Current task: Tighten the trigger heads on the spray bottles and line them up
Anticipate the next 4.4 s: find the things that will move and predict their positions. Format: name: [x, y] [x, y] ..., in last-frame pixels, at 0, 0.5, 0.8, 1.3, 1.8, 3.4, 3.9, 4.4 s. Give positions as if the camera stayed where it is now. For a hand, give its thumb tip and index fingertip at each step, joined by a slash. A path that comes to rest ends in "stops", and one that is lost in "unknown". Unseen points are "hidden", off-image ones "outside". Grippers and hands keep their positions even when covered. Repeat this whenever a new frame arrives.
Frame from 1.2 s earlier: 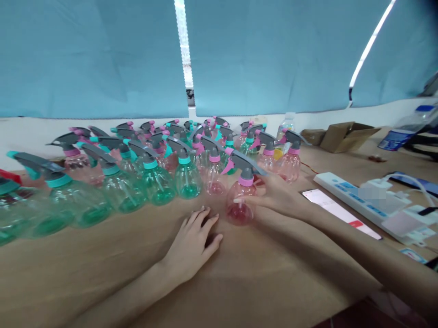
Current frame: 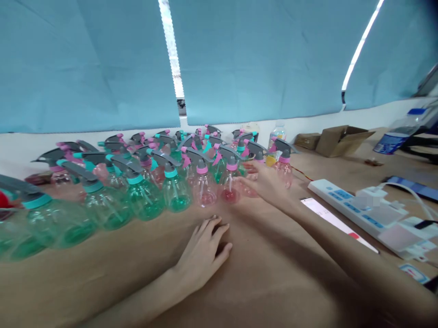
pink spray bottle with grey trigger head: [253, 173] [258, 174] [261, 178] [252, 229] [199, 255] hidden [192, 234] hidden
left hand: [227, 244]/[229, 229] [247, 240]/[252, 227] [245, 235]/[248, 221] [253, 257]/[236, 211] [218, 283]/[207, 233] [203, 278]/[199, 236] [201, 272]/[200, 240] [201, 271]/[200, 241]
right hand: [239, 178]/[243, 167] [253, 169]/[262, 158] [255, 173]/[263, 169] [246, 228]/[254, 208] [189, 245]/[190, 213] unknown

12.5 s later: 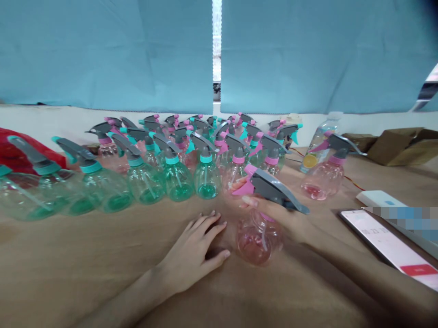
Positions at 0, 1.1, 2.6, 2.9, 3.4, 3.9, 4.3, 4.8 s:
pink spray bottle with grey trigger head: [261, 228] [275, 227] [303, 225] [307, 189] [300, 172] stops
pink spray bottle with grey trigger head: [326, 175] [326, 175] [326, 175] [326, 175] [326, 175] [326, 175] [328, 170] [340, 170]
left hand: [228, 254]/[227, 226] [225, 250]/[227, 223] [254, 252]/[254, 229] [274, 246]/[277, 227] [287, 232]/[292, 218] [288, 227]/[292, 215] [286, 224]/[294, 215] [288, 225]/[297, 218]
right hand: [245, 201]/[242, 187] [259, 199]/[256, 191] [304, 240]/[296, 209] [308, 195]/[311, 177] [298, 175]/[303, 159] [312, 171]/[315, 160] [339, 163]/[340, 164] [345, 156]/[345, 158]

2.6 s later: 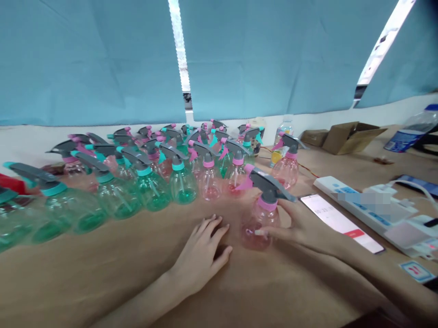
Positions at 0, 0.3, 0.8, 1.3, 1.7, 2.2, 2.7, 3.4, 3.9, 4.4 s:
pink spray bottle with grey trigger head: [261, 217] [270, 184] [265, 171] stops
pink spray bottle with grey trigger head: [287, 168] [287, 168] [287, 168] [287, 168] [288, 165] [296, 165] [258, 216] [195, 239] [196, 232] [198, 226]
left hand: [229, 248]/[229, 227] [246, 239]/[248, 222] [257, 225]/[260, 212] [257, 220]/[261, 209] [256, 218]/[261, 209] [257, 218]/[263, 211] [260, 248]/[244, 203] [204, 275]/[195, 223] [189, 271]/[184, 226] [189, 267]/[186, 229]
right hand: [262, 229]/[256, 204] [270, 190]/[272, 174] [263, 173]/[267, 159] [272, 169]/[275, 159] [291, 160]/[294, 160] [295, 153]/[297, 155] [264, 205]/[259, 192] [175, 233]/[173, 206] unknown

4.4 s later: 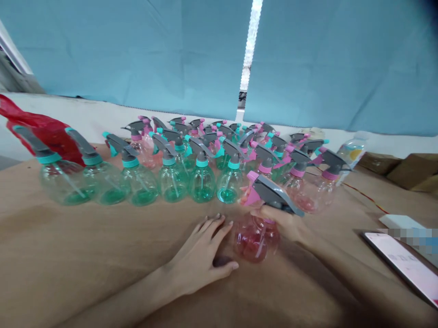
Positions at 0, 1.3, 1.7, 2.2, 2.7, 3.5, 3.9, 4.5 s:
pink spray bottle with grey trigger head: [259, 228] [265, 214] [265, 214] [267, 213] [273, 211] stops
right hand: [252, 209]/[251, 212] [253, 200]/[243, 186] [253, 201]/[243, 191] [257, 203]/[246, 196] [259, 202]/[253, 200] [254, 201]/[247, 193] [253, 199]/[249, 201] [251, 199]/[249, 197]

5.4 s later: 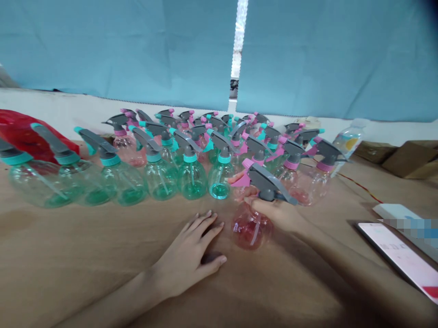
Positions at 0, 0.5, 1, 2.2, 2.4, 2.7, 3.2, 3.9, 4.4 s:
right hand: [248, 201]/[240, 196] [249, 201]/[248, 202] [245, 197]/[241, 192] [244, 195]/[245, 192] [243, 195]/[245, 192] [243, 196]/[244, 192] [243, 195]/[244, 193] [250, 199]/[247, 199] [248, 197]/[248, 197]

